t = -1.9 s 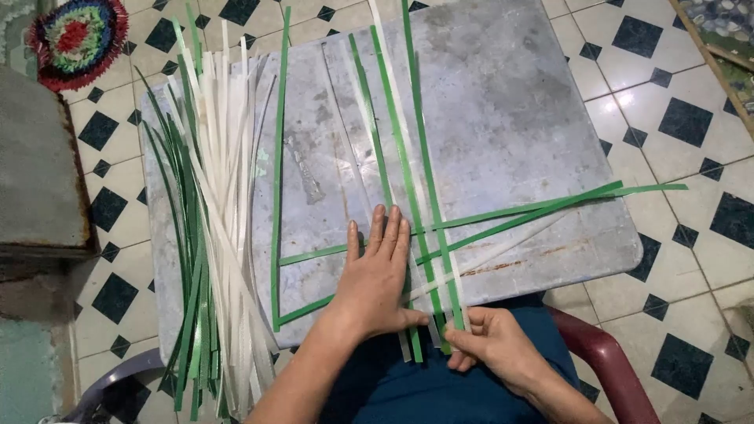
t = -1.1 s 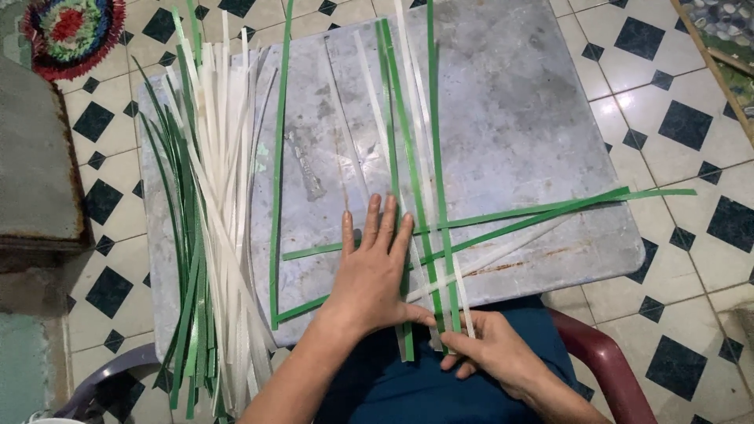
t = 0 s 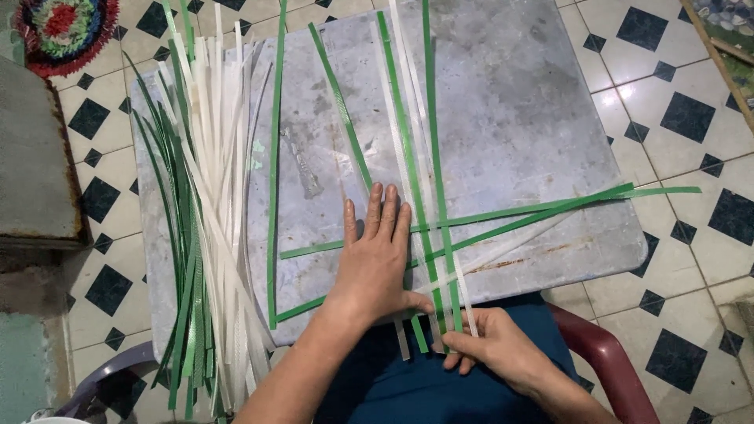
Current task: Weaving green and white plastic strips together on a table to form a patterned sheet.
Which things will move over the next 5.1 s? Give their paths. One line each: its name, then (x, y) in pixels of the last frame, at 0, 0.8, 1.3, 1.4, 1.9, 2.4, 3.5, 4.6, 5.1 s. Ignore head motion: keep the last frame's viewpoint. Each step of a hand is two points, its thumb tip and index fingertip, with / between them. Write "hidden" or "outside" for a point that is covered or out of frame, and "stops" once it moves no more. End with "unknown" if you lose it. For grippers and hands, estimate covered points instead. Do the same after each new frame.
long green plastic strip: (490, 216) (490, 216) (490, 216) (490, 216) (490, 216) (490, 216) (509, 223) (496, 213) (488, 212)
translucent white plastic strip: (365, 194) (364, 196) (368, 192) (369, 193) (369, 193) (369, 193) (377, 198) (384, 198) (389, 194)
green plastic strip: (369, 188) (373, 190) (389, 190) (393, 189) (396, 188) (396, 187) (410, 188) stops
white plastic strip: (423, 166) (425, 168) (424, 168) (424, 169) (425, 168) (425, 168) (440, 170) (431, 170) (429, 171)
green plastic strip: (436, 160) (438, 162) (437, 162) (437, 163) (437, 162) (438, 162) (453, 165) (445, 166) (443, 167)
white plastic strip: (435, 175) (435, 177) (435, 178) (435, 178) (434, 178) (437, 177) (454, 180) stops
left hand: (434, 313)/(406, 202) (413, 323)/(385, 211) (424, 324)/(402, 212) (424, 323)/(403, 211) (431, 319)/(409, 209) (429, 320)/(409, 209) (393, 325)/(380, 233) (426, 324)/(395, 215) (429, 317)/(397, 214)

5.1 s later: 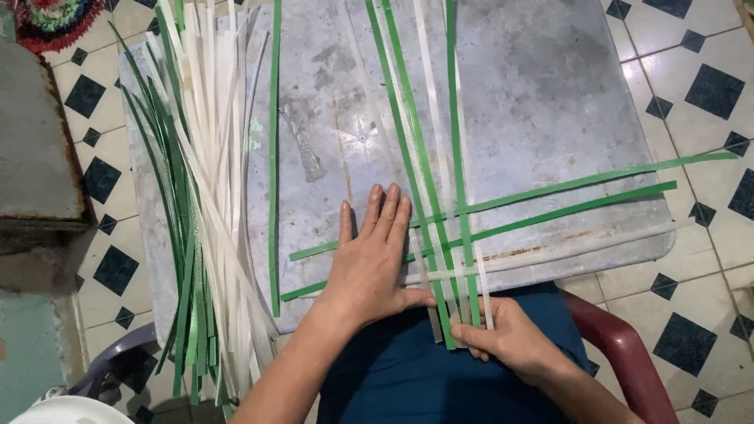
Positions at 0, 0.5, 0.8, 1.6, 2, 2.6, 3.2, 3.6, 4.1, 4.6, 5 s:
white plastic strip: (494, 265) (494, 265) (494, 265) (490, 264) (489, 264) (480, 263) (480, 263) (477, 262) stops
green plastic strip: (413, 168) (412, 167) (412, 170) (411, 171) (411, 171) (404, 168) (402, 173) (396, 171) stops
white plastic strip: (422, 168) (421, 167) (420, 170) (419, 171) (419, 171) (412, 168) (410, 172) (404, 170) stops
bright green plastic strip: (428, 165) (427, 164) (426, 166) (424, 167) (425, 167) (418, 166) (416, 170) stops
green plastic strip: (456, 147) (459, 149) (459, 150) (459, 153) (459, 153) (453, 147) (451, 148) (448, 146) (438, 145) (443, 143) (443, 142)
white plastic strip: (464, 163) (466, 163) (466, 164) (468, 166) (468, 166) (472, 156) (472, 150) (468, 144) stops
left hand: (438, 306)/(405, 199) (437, 304)/(406, 199) (440, 312)/(406, 199) (405, 291)/(398, 289) (396, 287)/(399, 294) (368, 264)/(375, 246) (386, 268)/(382, 251) (385, 295)/(385, 285) (376, 308)/(374, 304) (425, 310)/(420, 317) (421, 307)/(420, 325)
right hand: (450, 327)/(454, 332) (443, 331)/(438, 335) (443, 330)/(444, 340) (444, 331)/(447, 340) (444, 330)/(448, 341) (436, 329)/(437, 336) (438, 328)/(433, 323) (492, 333)/(497, 345) (416, 261)/(403, 247) (473, 264)/(470, 261) (458, 284)/(457, 286)

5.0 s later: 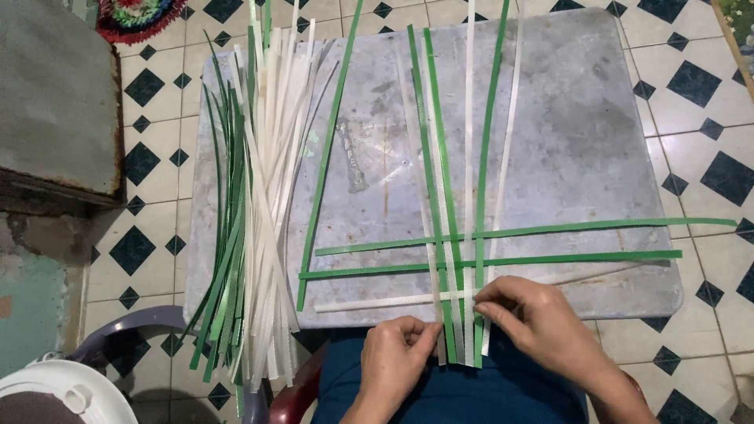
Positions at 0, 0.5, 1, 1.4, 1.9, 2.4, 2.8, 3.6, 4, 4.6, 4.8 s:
left hand: (439, 324)/(435, 342) (439, 322)/(437, 343) (438, 320)/(437, 344) (438, 321)/(437, 343) (438, 320)/(437, 344) (439, 323)/(437, 339) (410, 309)/(403, 285) (404, 300)/(402, 274) (430, 312)/(419, 312) (404, 317)/(393, 297) (392, 323)/(388, 307)
right hand: (479, 306)/(476, 309) (477, 303)/(476, 304) (475, 306)/(473, 307) (473, 310)/(472, 309) (456, 334)/(440, 304) (478, 334)/(478, 316) (557, 295)/(563, 278) (530, 303)/(535, 274) (525, 301)/(519, 288) (481, 303)/(463, 287) (445, 292)/(423, 292)

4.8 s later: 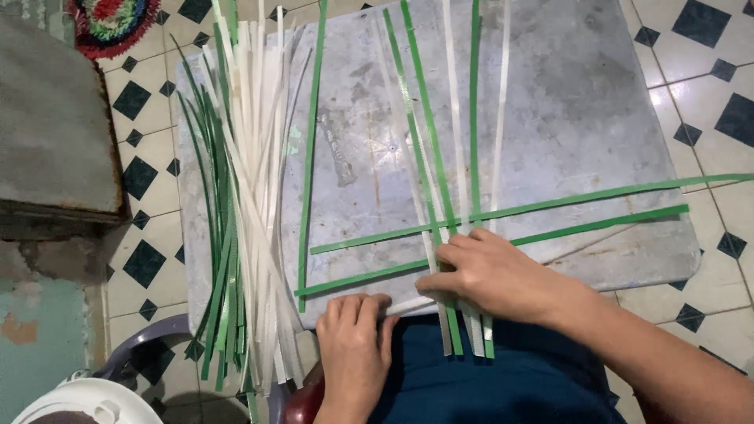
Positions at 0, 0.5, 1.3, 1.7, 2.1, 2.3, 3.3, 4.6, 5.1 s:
left hand: (393, 317)/(386, 301) (400, 342)/(398, 329) (386, 293)/(383, 275) (438, 301)/(433, 263) (435, 330)/(415, 327) (442, 334)/(418, 334) (433, 333)/(427, 331) (458, 281)/(437, 225) (462, 228)/(437, 160)
right hand: (443, 280)/(420, 282) (431, 287)/(437, 285) (495, 289)/(490, 239) (502, 290)/(499, 236) (502, 288)/(503, 235) (501, 287)/(516, 253) (502, 283)/(517, 254) (538, 240)/(549, 188) (476, 163)/(484, 124)

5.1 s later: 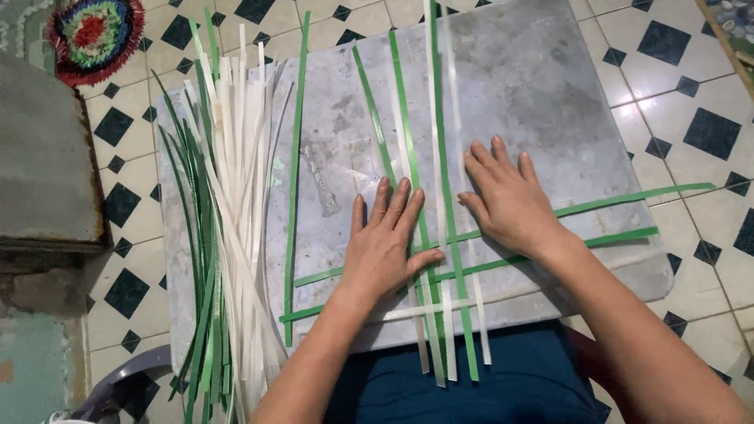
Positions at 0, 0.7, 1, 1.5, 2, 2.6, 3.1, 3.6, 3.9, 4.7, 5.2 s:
translucent white plastic strip: (395, 218) (393, 201) (393, 201) (391, 212) (385, 221) (391, 209) stops
green plastic strip: (397, 212) (393, 196) (393, 191) (392, 202) (388, 208) (394, 201) stops
white plastic strip: (409, 212) (404, 196) (404, 194) (405, 204) stops
white plastic strip: (439, 198) (430, 187) (430, 185) (430, 194) (425, 201) (430, 194) (430, 194) (430, 194) (429, 195) stops
green plastic strip: (448, 197) (440, 189) (437, 187) (438, 195) (431, 200) (440, 194) stops
white plastic strip: (463, 191) (455, 183) (455, 183) (456, 192) (447, 199) stops
left hand: (447, 258)/(420, 192) (464, 296)/(443, 199) (466, 291)/(436, 195) (405, 312)/(368, 236) (472, 347)/(437, 241) (474, 321)/(455, 217) (479, 321)/(457, 214) (485, 321)/(457, 210) (460, 338)/(443, 218) (472, 335)/(443, 219) (470, 336)/(443, 223)
right hand: (457, 194)/(464, 156) (497, 235)/(497, 201) (474, 353)/(488, 325) (486, 353)/(501, 345) (489, 346)/(485, 354) (481, 344)/(481, 361) (485, 343)/(474, 366) stops

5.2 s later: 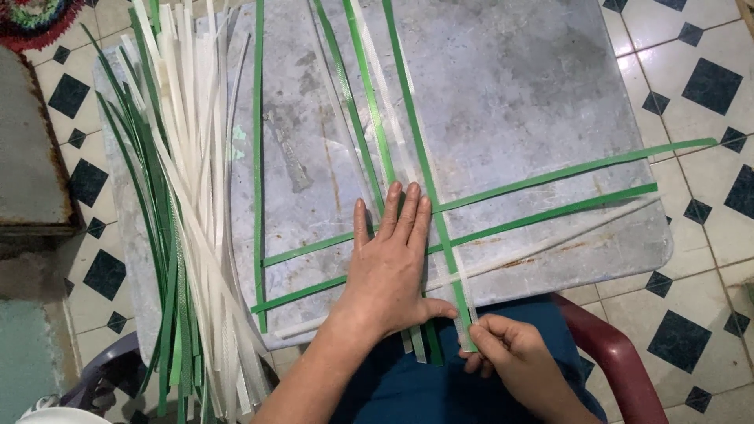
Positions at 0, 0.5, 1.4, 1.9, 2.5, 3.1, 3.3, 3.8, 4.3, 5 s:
left hand: (457, 316)/(427, 198) (427, 324)/(406, 198) (437, 301)/(413, 180) (414, 321)/(390, 186) (431, 315)/(403, 194) (434, 313)/(400, 196) (436, 314)/(400, 196) (417, 322)/(388, 197) (426, 316)/(391, 195) (430, 316)/(390, 196)
right hand: (470, 326)/(463, 352) (463, 333)/(466, 352) (451, 332)/(452, 348) (454, 328)/(452, 345) (455, 331)/(455, 350) (450, 335)/(458, 355) (444, 335)/(458, 355) (449, 337)/(456, 353) (447, 336)/(460, 353) (442, 336)/(443, 355)

